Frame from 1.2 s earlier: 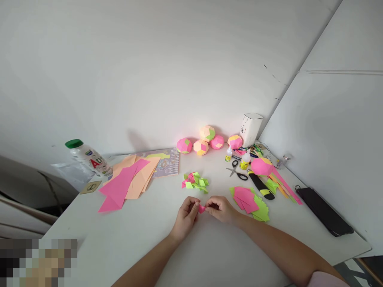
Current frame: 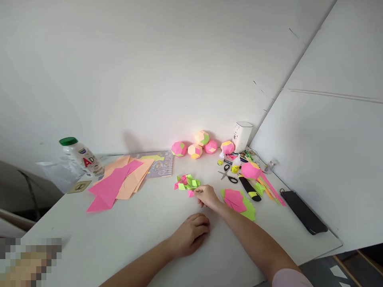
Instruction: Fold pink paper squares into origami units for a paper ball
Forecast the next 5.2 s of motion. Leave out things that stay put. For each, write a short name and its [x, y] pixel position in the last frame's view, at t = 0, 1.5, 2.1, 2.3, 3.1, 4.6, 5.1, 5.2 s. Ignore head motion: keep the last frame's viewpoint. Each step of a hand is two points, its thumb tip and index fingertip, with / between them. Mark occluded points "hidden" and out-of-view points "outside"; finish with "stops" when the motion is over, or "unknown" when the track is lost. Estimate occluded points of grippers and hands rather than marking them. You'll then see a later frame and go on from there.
pink paper square: [233, 199] [233, 199] [232, 198] [231, 197] [195, 206] [193, 203] stops
left hand: [207, 235]/[212, 238] [205, 235]/[211, 238] [205, 235]/[210, 238] [204, 235]/[210, 238] [188, 199]/[194, 197] [189, 200]/[195, 208] [193, 203]/[194, 206] [193, 203]/[194, 206]
right hand: [194, 194]/[193, 195] [196, 197]/[194, 198] [235, 205]/[238, 196] [234, 204]/[235, 194] [196, 201]/[198, 206] [197, 204]/[196, 205] [196, 202]/[194, 198] [197, 202]/[194, 200]

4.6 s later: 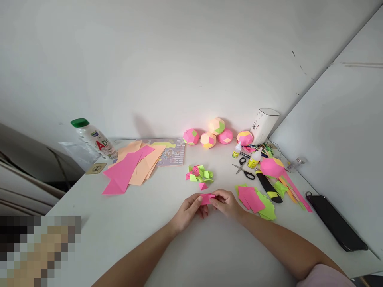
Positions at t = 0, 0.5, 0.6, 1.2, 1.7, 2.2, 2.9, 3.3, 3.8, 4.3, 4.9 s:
right hand: [211, 200]/[210, 201] [211, 198]/[208, 193] [211, 198]/[208, 195] [210, 201]/[207, 195] [215, 195]/[209, 195] [213, 199]/[213, 200] [211, 198]/[210, 199] [210, 199]/[212, 190] [210, 200]/[211, 203] stops

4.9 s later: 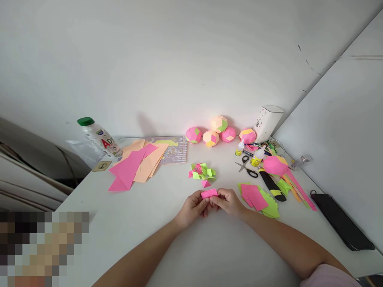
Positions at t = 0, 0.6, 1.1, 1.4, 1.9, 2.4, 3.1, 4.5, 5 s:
right hand: [212, 198]/[213, 202] [214, 197]/[213, 199] [213, 196]/[215, 200] [213, 197]/[215, 201] [213, 200]/[207, 194] stops

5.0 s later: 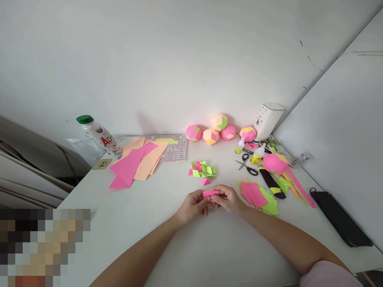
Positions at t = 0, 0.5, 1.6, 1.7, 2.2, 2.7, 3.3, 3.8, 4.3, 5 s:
right hand: [213, 197]/[209, 193] [213, 197]/[209, 191] [212, 197]/[212, 200] [212, 197]/[212, 201] [212, 197]/[214, 201] [214, 193]/[216, 204] [213, 194]/[215, 201] [212, 202]/[210, 201] [214, 199]/[213, 196] [214, 203]/[212, 203]

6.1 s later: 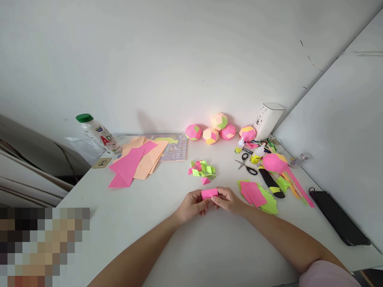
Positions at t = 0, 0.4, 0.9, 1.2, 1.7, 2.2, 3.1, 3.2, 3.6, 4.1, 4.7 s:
left hand: [212, 200]/[208, 203] [208, 196]/[204, 200] [204, 188]/[207, 194] [206, 190]/[207, 192] [207, 192]/[208, 193] [209, 194]/[210, 196] [204, 188]/[204, 195] [206, 189]/[206, 195] [207, 191]/[208, 198] [210, 194]/[210, 198] [211, 196]/[210, 199]

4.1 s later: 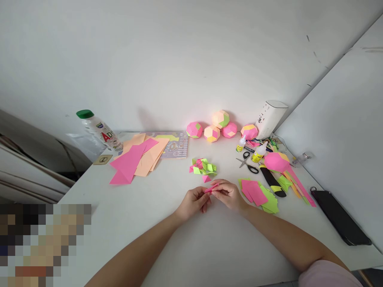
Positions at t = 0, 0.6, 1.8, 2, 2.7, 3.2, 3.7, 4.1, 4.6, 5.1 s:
right hand: [214, 193]/[211, 192] [215, 191]/[213, 193] [215, 189]/[214, 182] [215, 189]/[213, 191] [215, 190]/[212, 191] [213, 193]/[211, 194] [213, 192]/[211, 194] [213, 192]/[210, 195] [213, 195]/[209, 195] [216, 200]/[214, 202]

